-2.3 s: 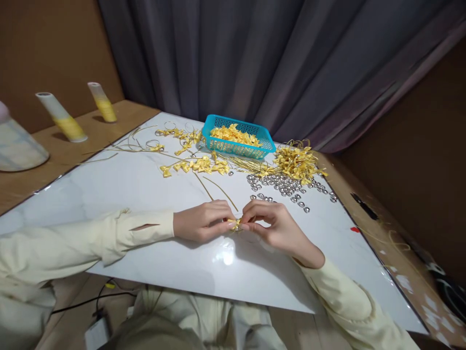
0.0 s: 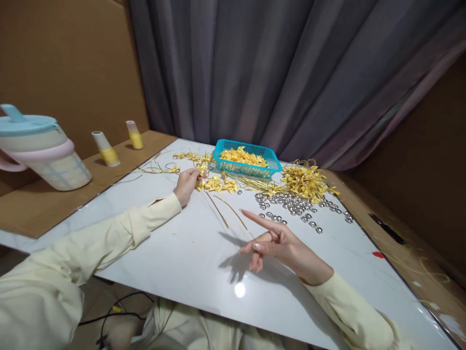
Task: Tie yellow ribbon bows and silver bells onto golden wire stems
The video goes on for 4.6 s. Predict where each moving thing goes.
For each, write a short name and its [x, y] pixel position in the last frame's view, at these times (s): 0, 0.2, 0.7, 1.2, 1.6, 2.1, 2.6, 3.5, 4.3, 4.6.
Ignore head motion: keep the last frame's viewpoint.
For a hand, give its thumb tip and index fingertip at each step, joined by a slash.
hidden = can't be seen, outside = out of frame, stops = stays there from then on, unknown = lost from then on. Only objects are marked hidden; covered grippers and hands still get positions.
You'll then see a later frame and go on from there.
yellow ribbon bow with silver bell: [202, 173] [223, 193] [243, 225] [245, 228] [244, 228] [244, 228] [245, 230] [245, 225] [243, 227] [245, 233]
golden wire stem: [232, 208] [237, 213] [247, 236] [249, 238] [249, 239] [249, 240] [250, 242] [247, 235] [247, 237] [248, 241]
left hand: [204, 171]/[205, 177] [224, 188]/[223, 196] [242, 221]/[239, 230] [244, 223]/[240, 233] [244, 223]/[240, 233] [243, 224]/[240, 234] [245, 226]/[242, 234] [244, 221]/[241, 230] [244, 223]/[237, 232] [246, 228]/[239, 237]
right hand: [255, 245]/[239, 219] [254, 234]/[251, 238] [253, 233]/[253, 247] [253, 235]/[256, 252] [254, 237]/[256, 252] [254, 238]/[258, 253] [253, 241]/[258, 258] [252, 235]/[252, 250] [252, 237]/[253, 252] [255, 245]/[258, 256]

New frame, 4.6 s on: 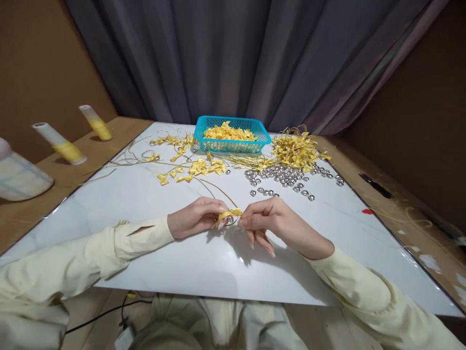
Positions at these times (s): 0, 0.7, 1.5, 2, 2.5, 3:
yellow ribbon bow with silver bell: [231, 215] [230, 207] [232, 210] [232, 210] [227, 215] [232, 197]
left hand: [231, 209]/[225, 220] [229, 203]/[225, 212] [229, 210]/[226, 222] [228, 209]/[225, 222] [229, 216]/[223, 225] [232, 195]/[226, 208]
right hand: [241, 225]/[246, 236] [233, 217]/[237, 230] [230, 217]/[230, 227] [231, 217]/[232, 225] [228, 213]/[237, 216] [236, 190]/[242, 199]

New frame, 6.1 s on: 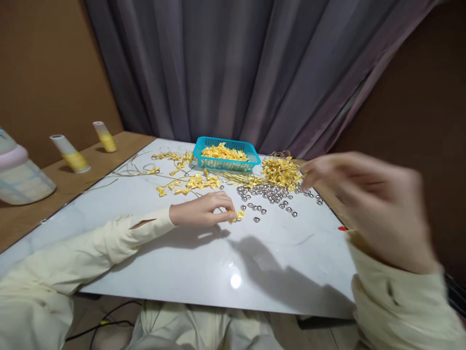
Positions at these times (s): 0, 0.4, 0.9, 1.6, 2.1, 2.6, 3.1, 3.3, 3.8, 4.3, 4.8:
yellow ribbon bow with silver bell: [239, 215] [241, 222] [237, 222] [234, 225] [232, 228] [231, 230] [234, 225] [234, 227] [239, 226] [232, 229] [231, 232]
left hand: [238, 217]/[232, 224] [238, 224]/[233, 230] [237, 218]/[232, 229] [237, 220]/[233, 232] [235, 221]/[233, 233] [235, 223]/[233, 235] [235, 229]/[236, 235] [236, 228]/[235, 236] [235, 227]/[235, 234] stops
right hand: [321, 170]/[305, 184] [239, 225]/[243, 232] [241, 223]/[244, 232] [250, 221]/[241, 223] [241, 225]/[237, 226] [243, 228]/[237, 231] [243, 227]/[238, 229] [243, 228]/[239, 230] [247, 220]/[243, 221] [245, 230]/[236, 233] [244, 230]/[235, 235]

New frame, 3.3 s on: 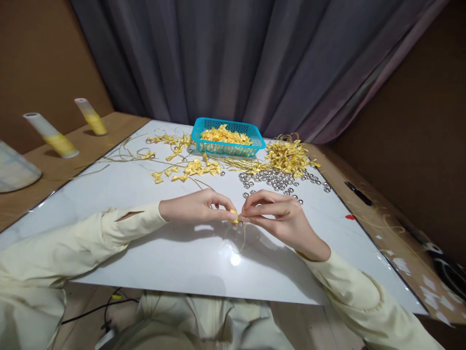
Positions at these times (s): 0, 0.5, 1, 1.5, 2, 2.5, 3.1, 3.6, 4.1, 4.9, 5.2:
yellow ribbon bow with silver bell: [235, 217] [240, 216] [233, 219] [232, 222] [234, 216] [235, 214] [236, 219] [240, 215] [240, 214] [246, 225] [247, 223]
golden wire stem: [245, 236] [244, 232] [242, 236] [242, 236] [243, 233] [246, 233] [244, 234] [233, 226] [234, 223] [253, 230] [255, 228]
left hand: [237, 218]/[236, 226] [236, 217]/[236, 224] [236, 217]/[234, 224] [233, 215]/[233, 223] [238, 217]/[235, 224] [238, 220]/[235, 222] [240, 217]/[237, 222] [236, 216]/[235, 220] [238, 215]/[236, 221] [245, 227]/[243, 233] [243, 224]/[244, 230]
right hand: [245, 218]/[240, 221] [249, 210]/[245, 211] [247, 221]/[237, 223] [246, 221]/[236, 225] [247, 218]/[236, 222] [247, 217]/[239, 222] [248, 217]/[239, 221] [289, 187]/[288, 185] [388, 230]/[371, 242] [251, 239]/[246, 250] [252, 239]/[247, 249]

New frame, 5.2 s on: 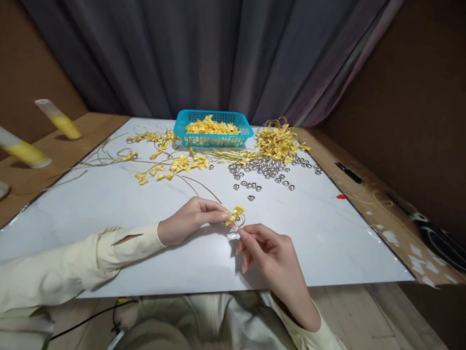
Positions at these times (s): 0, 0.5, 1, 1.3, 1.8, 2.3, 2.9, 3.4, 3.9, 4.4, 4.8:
yellow ribbon bow with silver bell: [235, 216] [235, 215] [235, 215] [236, 216] [236, 209] stops
right hand: [240, 231]/[237, 242] [239, 230]/[238, 243] [240, 229]/[238, 245] [240, 230]/[238, 244] [238, 224]/[237, 240] [237, 223]/[235, 235] [236, 223]/[234, 235] [240, 222]/[240, 234] [238, 223]/[238, 234] [234, 218]/[235, 231] [229, 225]/[227, 245]

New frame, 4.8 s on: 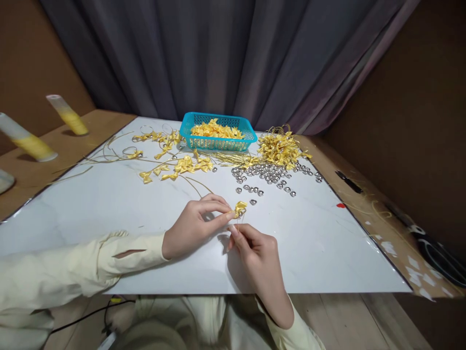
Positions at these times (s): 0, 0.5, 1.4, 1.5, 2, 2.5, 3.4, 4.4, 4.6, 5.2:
yellow ribbon bow with silver bell: [240, 209] [239, 206] [240, 238] [236, 242] [229, 232] [220, 200] [220, 206] [221, 210] [222, 212] [226, 200]
golden wire stem: hidden hidden hidden hidden [232, 248] [221, 224] [220, 215] [215, 221] [217, 222] hidden
left hand: [233, 215]/[236, 221] [233, 212]/[234, 219] [236, 242]/[235, 248] [234, 246]/[234, 252] [222, 230]/[225, 233] [216, 201]/[218, 201] [217, 206]/[217, 209] [218, 211]/[216, 212] [219, 212]/[218, 213] [224, 201]/[225, 204]
right hand: [232, 227]/[229, 248] [235, 227]/[232, 244] [245, 240]/[248, 214] [245, 238]/[235, 217] [237, 217]/[222, 202] [219, 183]/[231, 192] [248, 152]/[258, 161] [314, 129]/[313, 140] [298, 126]/[289, 134] [229, 202]/[234, 211]

